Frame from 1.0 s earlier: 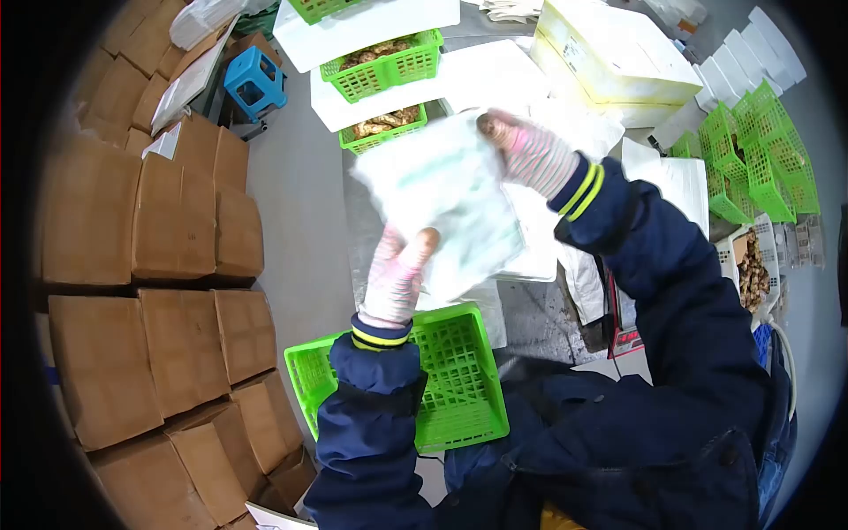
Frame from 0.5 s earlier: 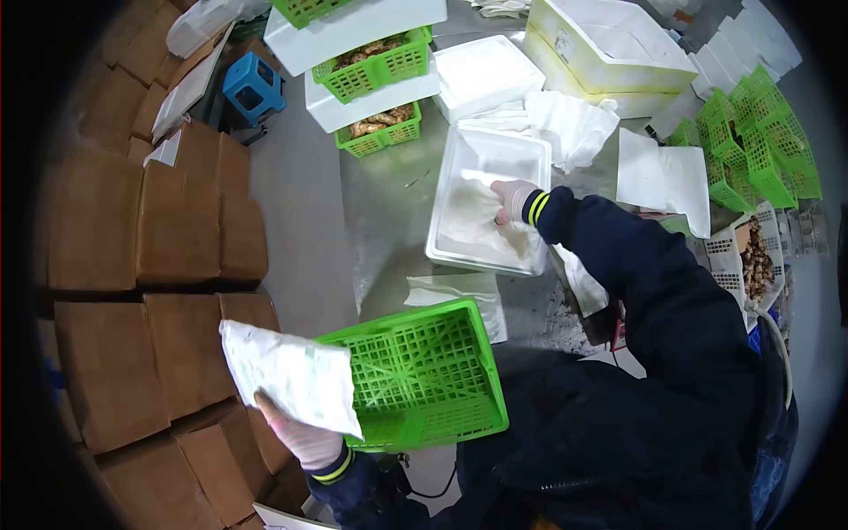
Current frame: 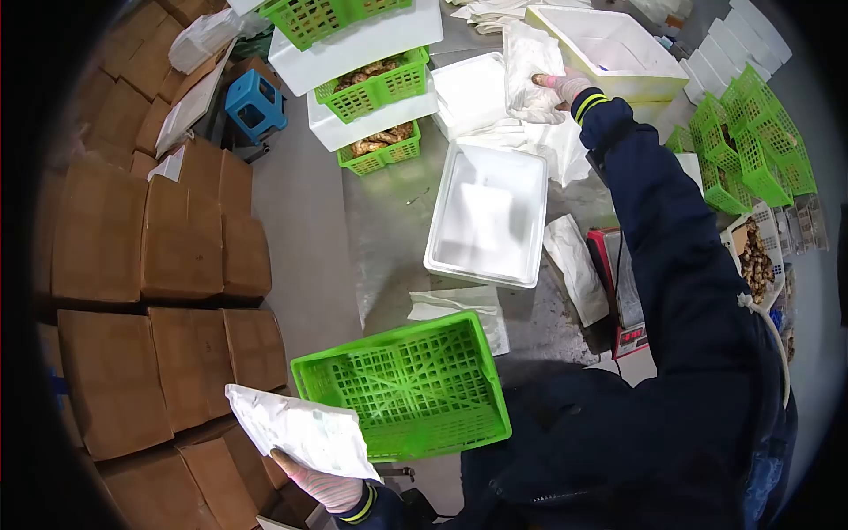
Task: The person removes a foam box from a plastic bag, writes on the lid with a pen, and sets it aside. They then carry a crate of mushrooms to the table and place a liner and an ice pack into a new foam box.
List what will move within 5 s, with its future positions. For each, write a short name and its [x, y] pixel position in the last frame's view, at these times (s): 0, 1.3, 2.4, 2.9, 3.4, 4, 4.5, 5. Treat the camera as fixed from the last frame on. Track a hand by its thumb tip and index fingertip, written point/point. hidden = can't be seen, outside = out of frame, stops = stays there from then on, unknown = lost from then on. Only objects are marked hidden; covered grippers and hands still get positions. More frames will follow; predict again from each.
white ice pack with green print: [302, 432] [581, 451] [801, 329] [811, 272] [800, 190] [771, 124] [729, 59] outside
white foam box: [486, 213] [703, 323] [802, 366] [816, 279] [802, 187] [751, 82] [696, 24] outside
crumpled white paper liner: [533, 72] [692, 201] hidden hidden hidden hidden hidden hidden
left hand: [275, 452]/[287, 411] [549, 458]/[568, 413] [806, 322]/[801, 316] [813, 270]/[809, 264] [801, 188]/[796, 184] [765, 114]/[762, 116] [725, 51]/[719, 53] outside
right hand: [531, 79]/[553, 74] [710, 353]/[702, 341] [790, 388]/[785, 388] [810, 302]/[807, 303] [802, 206]/[800, 206] [752, 93]/[748, 94] [699, 31]/[694, 33] outside

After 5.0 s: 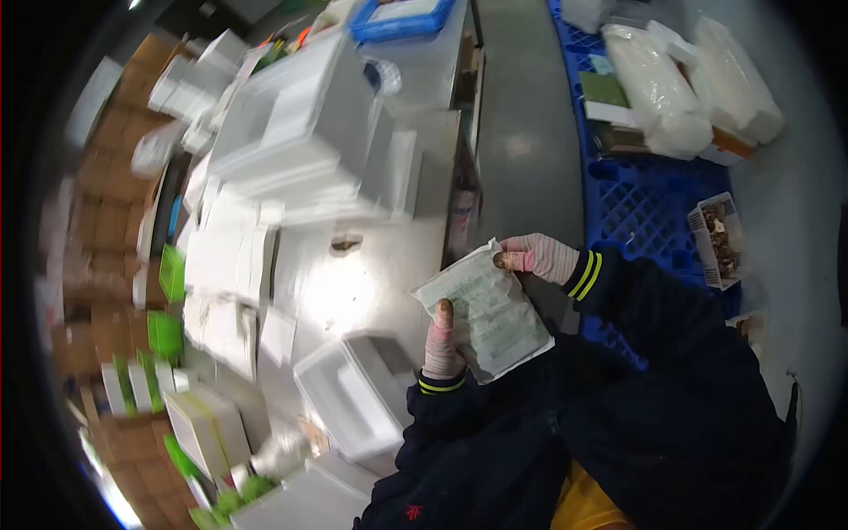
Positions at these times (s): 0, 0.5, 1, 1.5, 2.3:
white ice pack with green print: [485, 313] [541, 49] outside outside outside
left hand: [442, 301]/[466, 281] [517, 27]/[533, 44] outside outside outside
right hand: [498, 258]/[488, 259] [550, 30]/[546, 38] outside outside outside

